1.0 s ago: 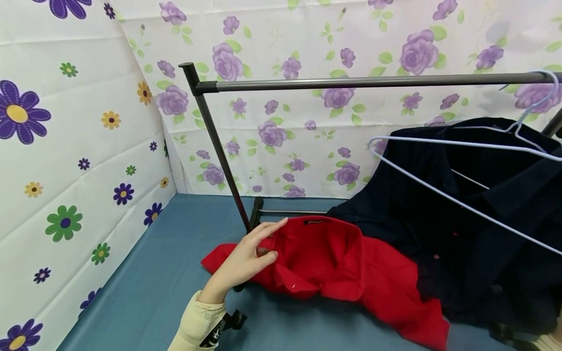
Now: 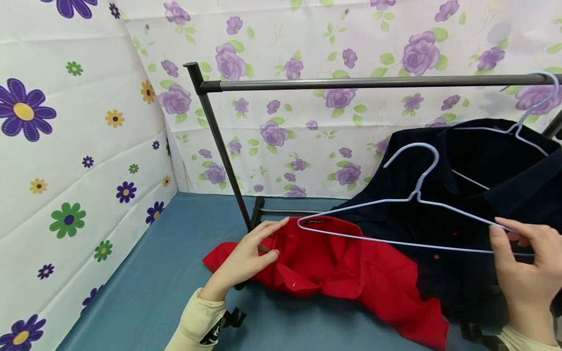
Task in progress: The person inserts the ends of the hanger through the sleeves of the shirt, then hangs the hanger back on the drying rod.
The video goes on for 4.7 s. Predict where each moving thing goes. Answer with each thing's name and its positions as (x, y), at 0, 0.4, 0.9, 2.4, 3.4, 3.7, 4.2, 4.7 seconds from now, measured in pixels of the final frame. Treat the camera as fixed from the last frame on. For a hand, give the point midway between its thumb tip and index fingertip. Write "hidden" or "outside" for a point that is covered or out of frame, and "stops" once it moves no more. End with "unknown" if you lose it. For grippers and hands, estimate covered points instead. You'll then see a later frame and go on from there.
red button-up shirt: (330, 273) (330, 272) (329, 269) (320, 271) (319, 265) stops
light blue wire hanger: (414, 210) (383, 214) (346, 219) (314, 227) (328, 222) (328, 221) (326, 220) (319, 219)
left hand: (281, 233) (285, 232) (284, 229) (299, 218) (266, 217) (265, 210) (286, 203) (297, 199)
right hand: (491, 219) (453, 221) (413, 226) (370, 245) (381, 243) (380, 242) (377, 241) (368, 243)

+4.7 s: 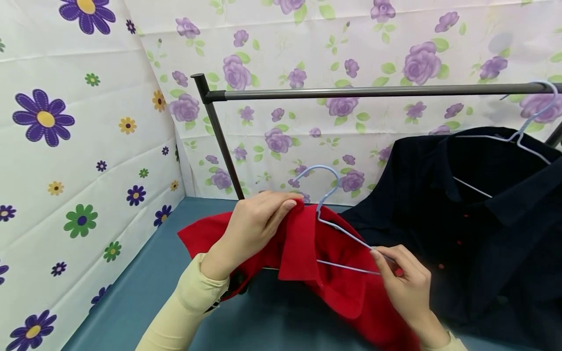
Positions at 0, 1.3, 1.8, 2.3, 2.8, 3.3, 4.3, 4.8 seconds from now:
light blue wire hanger: (320, 224) (297, 228) (287, 217) (288, 212) (283, 212) (274, 213) (271, 227) (272, 235)
left hand: (296, 204) (285, 226) (278, 219) (279, 213) (273, 215) (264, 216) (269, 229) (270, 234)
right hand: (367, 249) (355, 244) (365, 238) (341, 253) (339, 259) (364, 241) (374, 234) (379, 234)

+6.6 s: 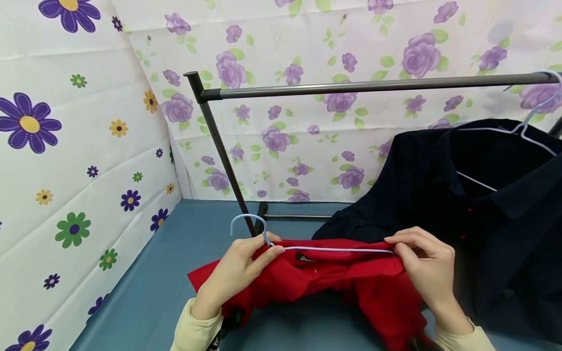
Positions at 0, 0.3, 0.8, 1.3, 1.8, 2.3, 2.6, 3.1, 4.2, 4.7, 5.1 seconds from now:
left hand: (280, 247) (281, 254) (278, 248) (277, 254) (282, 259) (283, 257) (277, 255) (276, 252) (274, 244) stops
right hand: (388, 236) (389, 233) (394, 231) (396, 232) (399, 231) (401, 232) (398, 234) (391, 254) (365, 239) (353, 255) (350, 251)

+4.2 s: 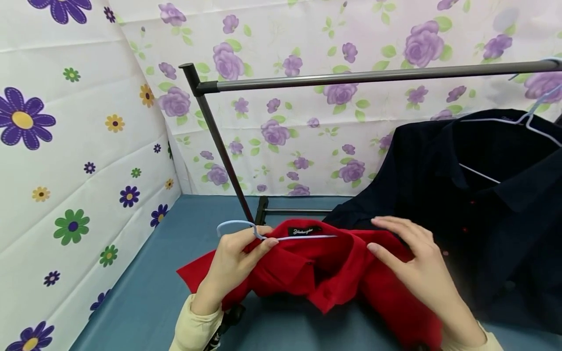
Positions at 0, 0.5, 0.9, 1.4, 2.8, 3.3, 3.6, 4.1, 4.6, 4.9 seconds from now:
light blue wire hanger: (270, 239) (277, 242) (275, 241) (272, 239) (298, 247) (305, 245) (316, 237) (328, 231) (329, 232) (328, 237)
left hand: (274, 239) (280, 241) (278, 240) (275, 237) (297, 251) (298, 247) (281, 240) (268, 237) (268, 248) (268, 251)
right hand: (366, 233) (354, 249) (351, 245) (352, 234) (324, 250) (331, 250) (343, 246) (354, 243) (358, 241) (372, 231)

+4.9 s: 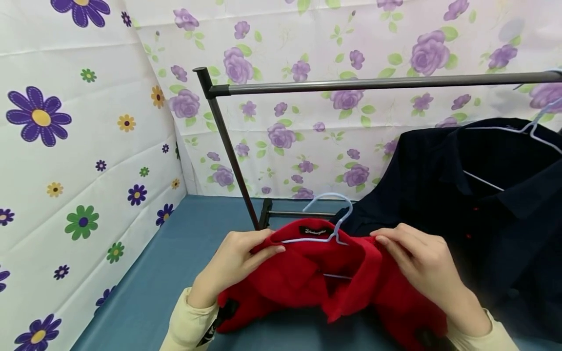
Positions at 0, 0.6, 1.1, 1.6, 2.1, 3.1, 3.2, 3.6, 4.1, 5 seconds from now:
red button-up shirt: (325, 283) (328, 284) (328, 282) (329, 279) (329, 279) (331, 280) (331, 277) (330, 260) (344, 220) (361, 206)
light blue wire hanger: (334, 239) (324, 234) (321, 230) (314, 226) (312, 233) (319, 222) (324, 216) (339, 188) (395, 125) (445, 106)
left hand: (274, 251) (270, 246) (268, 242) (266, 240) (262, 241) (262, 234) (259, 229) (236, 209) (255, 222) unknown
right hand: (377, 234) (385, 252) (382, 249) (390, 242) (395, 230) (392, 255) (396, 251) (411, 231) (446, 201) (472, 197)

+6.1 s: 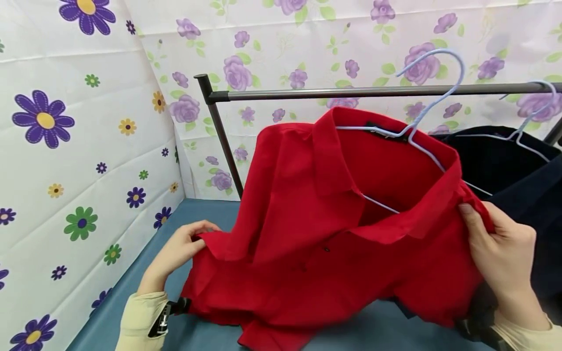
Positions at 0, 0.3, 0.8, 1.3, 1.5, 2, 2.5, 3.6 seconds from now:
red button-up shirt: (338, 234) (347, 234) (351, 234) (361, 228) (370, 225) (395, 226) (406, 228) (407, 227)
light blue wire hanger: (407, 137) (410, 135) (419, 132) (440, 125) (456, 123) (483, 129) (496, 134) (488, 139)
left hand: (213, 235) (227, 249) (224, 267) (231, 238) (242, 222) (272, 204) (288, 203) (293, 169)
right hand: (455, 208) (457, 205) (462, 202) (479, 201) (492, 200) (514, 201) (530, 200) (523, 209)

